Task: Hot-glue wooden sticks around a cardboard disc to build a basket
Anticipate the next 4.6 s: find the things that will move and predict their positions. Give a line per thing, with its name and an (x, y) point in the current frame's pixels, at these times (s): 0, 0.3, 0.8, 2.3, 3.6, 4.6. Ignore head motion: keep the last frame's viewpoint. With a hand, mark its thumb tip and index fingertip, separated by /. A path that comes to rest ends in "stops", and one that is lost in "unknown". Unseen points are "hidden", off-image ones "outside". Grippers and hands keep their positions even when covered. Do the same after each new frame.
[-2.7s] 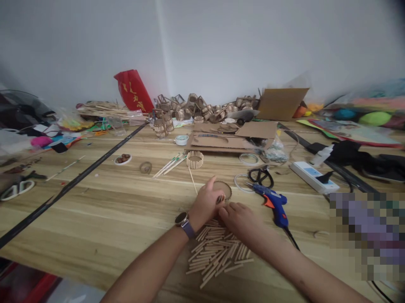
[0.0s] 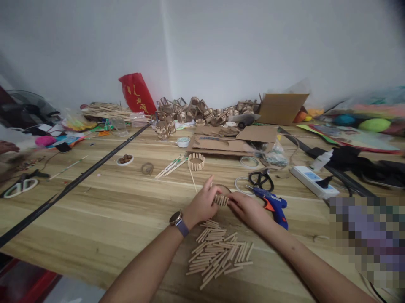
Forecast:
cardboard disc basket with glued sticks: (221, 195) (221, 195) (221, 196) (218, 198) (226, 204) (218, 196)
blue hot glue gun: (274, 203) (274, 203) (274, 203) (274, 203) (271, 202) (267, 185)
left hand: (212, 204)/(222, 194) (215, 206)/(223, 195) (214, 204)/(220, 203) (206, 194)/(215, 195) (225, 219)/(227, 182) (216, 208)/(215, 177)
right hand: (229, 201)/(225, 203) (230, 203)/(223, 201) (230, 204)/(222, 197) (226, 204)/(222, 197) (265, 207)/(281, 211) (265, 191)/(257, 191)

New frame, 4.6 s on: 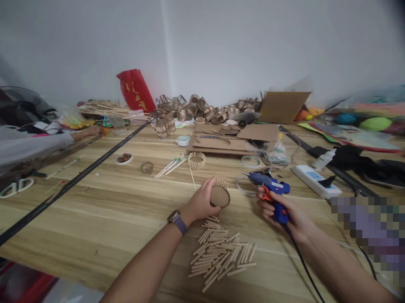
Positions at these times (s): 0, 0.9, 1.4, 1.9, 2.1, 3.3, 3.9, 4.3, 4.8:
blue hot glue gun: (273, 187) (261, 203) (259, 211) (254, 212) (252, 212) (250, 214) (249, 214) (252, 210) (273, 195)
right hand: (268, 191)/(260, 191) (250, 207)/(249, 212) (248, 216)/(246, 217) (243, 219)/(240, 217) (242, 220)/(240, 218) (239, 220)/(236, 218) (239, 218)/(236, 217) (240, 215)/(238, 215) (264, 190)/(267, 191)

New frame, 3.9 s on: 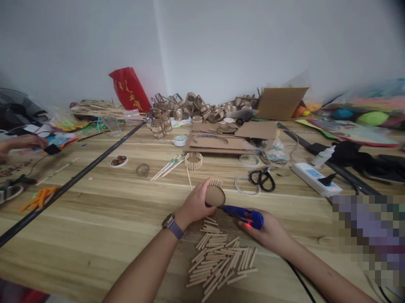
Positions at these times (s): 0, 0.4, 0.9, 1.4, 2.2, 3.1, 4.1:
blue hot glue gun: (249, 216) (251, 213) (272, 196) (272, 200) stops
short wooden stick: hidden hidden hidden hidden (229, 209) (221, 205) (219, 204)
right hand: (238, 221)/(235, 219) (239, 218)/(237, 217) (263, 191)/(266, 192) (227, 242)/(230, 249) (237, 216)/(228, 213) (223, 206)/(219, 209) (221, 205)/(220, 211)

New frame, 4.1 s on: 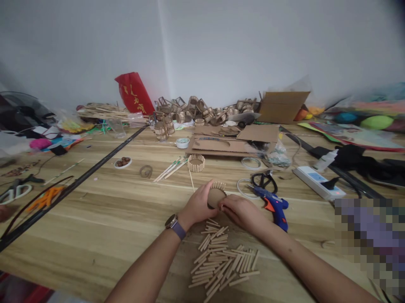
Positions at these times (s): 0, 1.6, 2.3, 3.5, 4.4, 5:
blue hot glue gun: (275, 203) hidden (265, 204) (251, 212) stops

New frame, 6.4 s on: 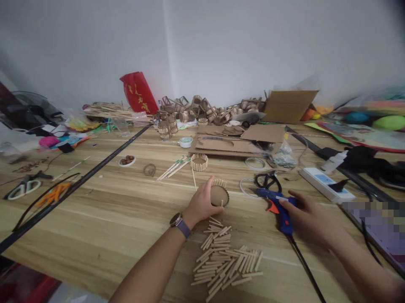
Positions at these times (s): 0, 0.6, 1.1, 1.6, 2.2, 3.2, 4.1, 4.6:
short wooden stick: hidden hidden (239, 206) (232, 204) (228, 206) (226, 206) stops

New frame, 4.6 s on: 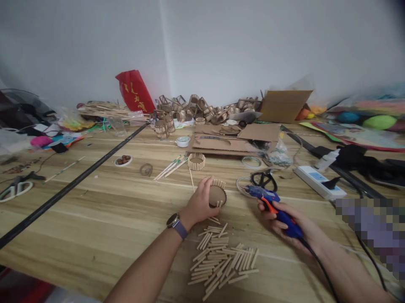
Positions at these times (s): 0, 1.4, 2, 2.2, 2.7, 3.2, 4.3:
blue hot glue gun: (270, 200) (252, 211) (252, 211) (252, 211) (258, 207) (277, 200) (278, 204)
right hand: (271, 202)/(263, 204) (244, 218)/(247, 226) (244, 217)/(242, 220) (244, 217)/(244, 223) (248, 211)/(252, 222) (278, 196)/(280, 195) (225, 212)/(221, 217)

